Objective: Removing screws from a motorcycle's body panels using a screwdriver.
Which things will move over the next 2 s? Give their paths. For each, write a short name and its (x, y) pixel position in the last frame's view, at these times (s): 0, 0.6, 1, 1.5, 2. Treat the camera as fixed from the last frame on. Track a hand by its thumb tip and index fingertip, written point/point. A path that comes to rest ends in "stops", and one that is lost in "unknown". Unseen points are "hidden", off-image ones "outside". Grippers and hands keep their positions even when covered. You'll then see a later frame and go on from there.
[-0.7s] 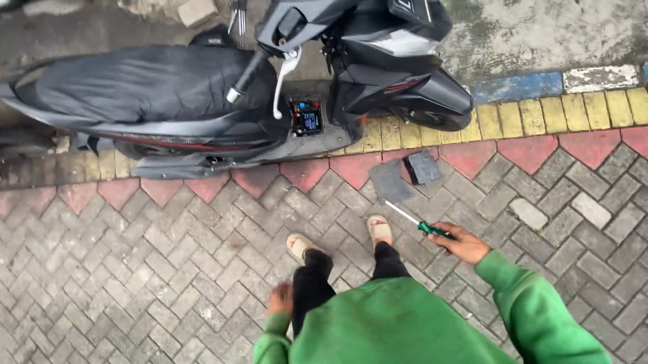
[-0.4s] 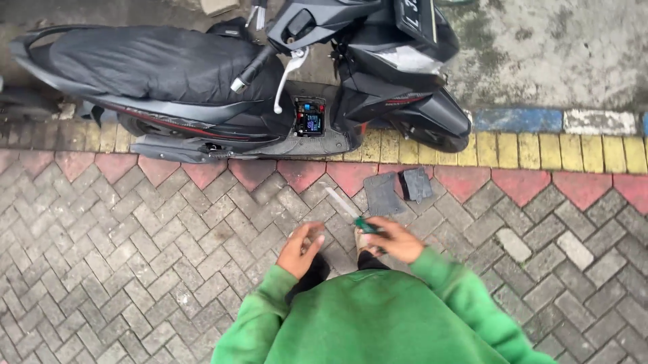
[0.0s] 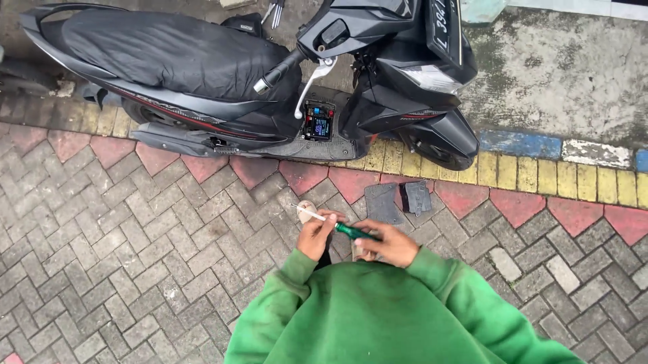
green-handled screwdriver: (339, 225) (319, 145) (317, 97) outside outside
left hand: (335, 214)/(343, 225) (308, 137)/(327, 125) (303, 89)/(325, 77) (339, 22)/(332, 8) (336, 18)/(331, 10)
right hand: (358, 241)/(352, 226) (356, 144)/(347, 144) (345, 92)/(344, 90) outside outside

